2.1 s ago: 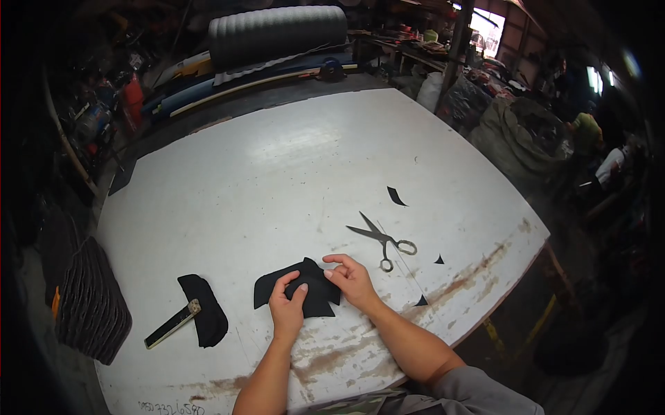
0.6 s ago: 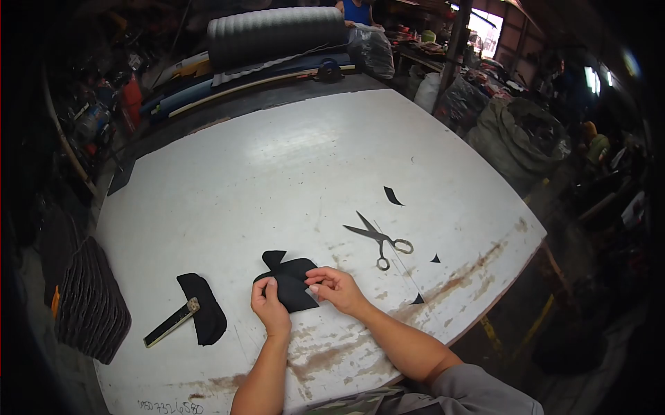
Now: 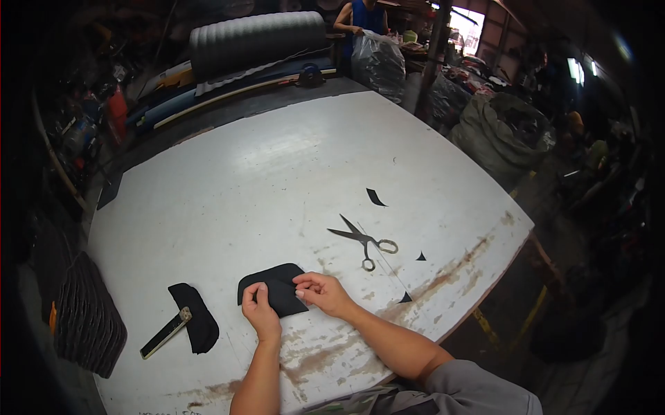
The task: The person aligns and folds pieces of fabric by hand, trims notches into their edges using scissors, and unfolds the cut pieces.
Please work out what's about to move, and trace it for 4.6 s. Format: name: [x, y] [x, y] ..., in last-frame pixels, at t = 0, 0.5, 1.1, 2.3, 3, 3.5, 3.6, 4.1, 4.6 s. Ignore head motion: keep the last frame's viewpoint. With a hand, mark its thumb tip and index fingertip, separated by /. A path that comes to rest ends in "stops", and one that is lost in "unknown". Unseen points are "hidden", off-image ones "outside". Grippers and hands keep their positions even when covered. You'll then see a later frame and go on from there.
black fabric piece: [284, 296] [284, 297] [286, 299] [285, 294] [286, 297] [289, 291] [288, 291] [282, 291] [286, 280]
left hand: [261, 285]/[265, 287] [262, 284]/[265, 286] [264, 285]/[266, 285] [257, 283]/[266, 280] [260, 282]/[271, 281] [285, 293]/[283, 286] [276, 289]/[280, 288] [258, 284]/[275, 293] [266, 291]/[265, 280]
right hand: [298, 293]/[294, 282] [298, 294]/[293, 282] [297, 296]/[293, 284] [303, 279]/[301, 279] [294, 297]/[293, 280] [301, 287]/[299, 286] [304, 283]/[300, 283] [301, 290]/[298, 288] [303, 284]/[302, 283]

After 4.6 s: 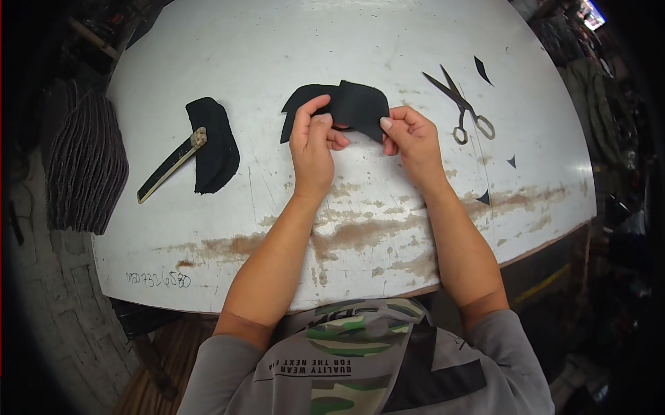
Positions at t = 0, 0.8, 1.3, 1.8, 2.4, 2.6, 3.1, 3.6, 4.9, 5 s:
black fabric piece: [359, 109] [328, 109] [363, 125] [362, 123] [355, 120] stops
left hand: [326, 115]/[329, 101] [318, 109]/[317, 109] [338, 134]/[356, 117] [347, 114]/[348, 110] [333, 108]/[339, 119] [338, 110]/[341, 118] [355, 120]/[356, 120] stops

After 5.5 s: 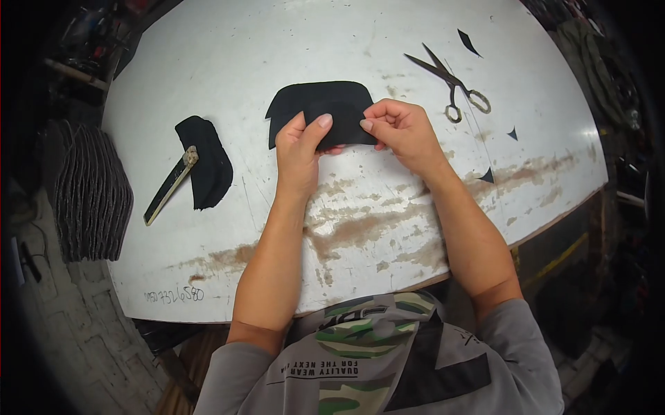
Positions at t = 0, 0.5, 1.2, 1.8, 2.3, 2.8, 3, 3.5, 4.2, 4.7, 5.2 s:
black fabric piece: [338, 122] [339, 126] [337, 126] [336, 128] [325, 121] [210, 107] [206, 106] [246, 131] [262, 125] [293, 141] [306, 145]
metal scissors: [451, 80] [451, 80] [451, 80] [451, 80] [451, 80] [443, 83] [444, 90] [471, 139] [461, 182] [404, 199] [384, 192]
left hand: [325, 115]/[333, 111] [325, 112]/[325, 107] [320, 110]/[325, 109] [327, 114]/[327, 108] [325, 114]/[325, 109] [198, 96]/[208, 85] [193, 98]/[206, 84] [236, 120]/[248, 100] [256, 115]/[266, 102] [293, 136]/[300, 122] [307, 143]/[315, 123]
right hand: [363, 122]/[364, 122] [363, 120]/[359, 125] [366, 119]/[360, 122] [356, 127]/[359, 128] [390, 102]/[393, 90] [429, 111]/[438, 93] [432, 123]/[439, 108] [479, 174]/[480, 152] [455, 215]/[469, 179] [371, 266]/[389, 236] [345, 270]/[370, 230]

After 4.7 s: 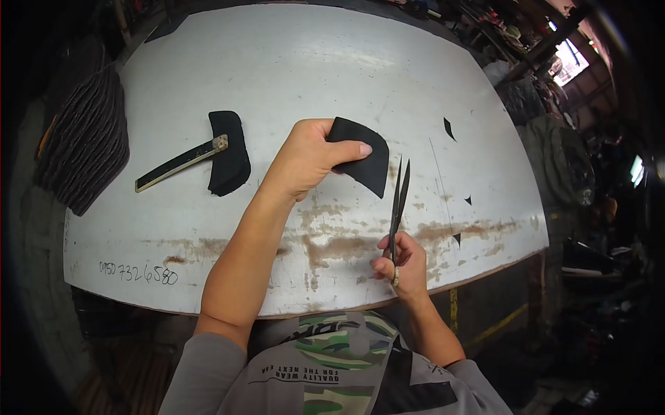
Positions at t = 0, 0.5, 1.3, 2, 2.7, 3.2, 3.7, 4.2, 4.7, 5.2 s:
black fabric piece: [359, 153] [366, 157] [372, 163] [375, 165] [374, 169] [378, 178] [376, 183] [380, 190] [378, 194] [375, 202]
left hand: [366, 148]/[364, 144] [371, 156]/[373, 147] [375, 163]/[378, 151] [379, 165]/[380, 153] [379, 169]/[380, 157] [382, 177]/[378, 173] [383, 181]/[372, 182] [386, 189]/[379, 187] [384, 193]/[379, 191] [383, 203]/[381, 199]
right hand: [370, 262]/[380, 246] [355, 258]/[372, 235] [359, 253]/[374, 236] [360, 251]/[376, 234] [362, 253]/[377, 240] [364, 253]/[380, 237] [368, 258]/[380, 244] [370, 258]/[383, 242] [372, 262]/[384, 248] [377, 269]/[388, 256]

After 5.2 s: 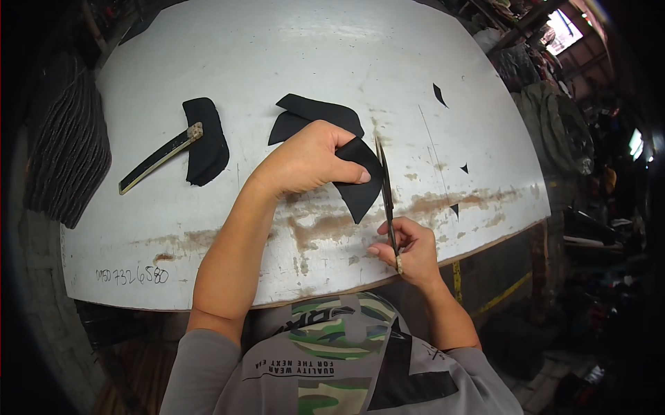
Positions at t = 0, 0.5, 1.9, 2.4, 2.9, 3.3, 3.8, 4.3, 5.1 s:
black fabric piece: [357, 176] [358, 183] [331, 140] [335, 140] [326, 142] [324, 146] [328, 156] [339, 170] [340, 174]
metal scissors: [389, 205] [390, 212] [429, 156] [429, 156] [429, 156] [429, 156] [433, 169] [434, 196] [435, 182]
left hand: [366, 177]/[363, 173] [361, 185]/[362, 179] [334, 135]/[337, 131] [321, 125]/[323, 125] [318, 119]/[320, 119] [316, 122]/[320, 121] [329, 131]/[329, 133] [345, 147]/[346, 148] [348, 152]/[347, 154]
right hand: [368, 249]/[380, 234] [376, 253]/[388, 239] [345, 145]/[345, 143] [351, 141]/[352, 144] [340, 152]/[346, 157] [365, 145]/[371, 143] [439, 190]/[445, 178] [447, 214]/[453, 202] [443, 209]/[445, 196]

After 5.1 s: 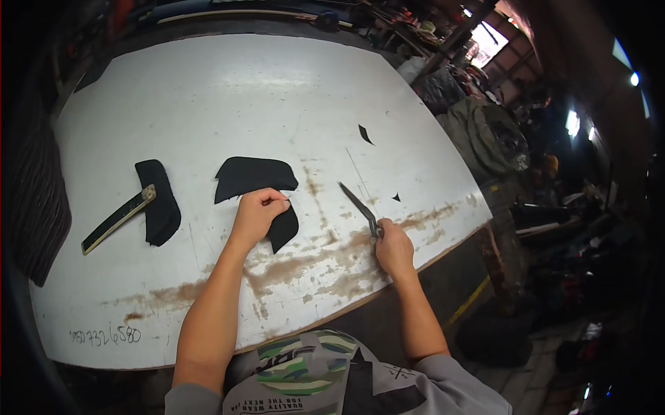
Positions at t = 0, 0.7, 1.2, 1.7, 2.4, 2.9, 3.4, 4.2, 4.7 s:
black fabric piece: [282, 223] [285, 226] [285, 225] [285, 226] [287, 231] [287, 233] [288, 235] [284, 221] [287, 184]
metal scissors: [369, 216] [367, 220] [366, 212] [370, 218] [327, 229] [327, 230] [325, 233] [360, 206] [357, 205]
left hand: [286, 203]/[285, 205] [288, 207]/[289, 207] [289, 205]/[289, 207] [289, 205]/[291, 206] [293, 213]/[296, 212] [293, 216]/[297, 214] [292, 217]/[297, 215] [285, 196]/[287, 198] [253, 169]/[271, 177]
right hand: [381, 238]/[380, 226] [370, 237]/[381, 225] [366, 236]/[374, 219] [384, 239]/[383, 225] [346, 264]/[342, 239] [346, 264]/[342, 238] [346, 264]/[340, 241] [372, 227]/[371, 206] [290, 190]/[289, 180]

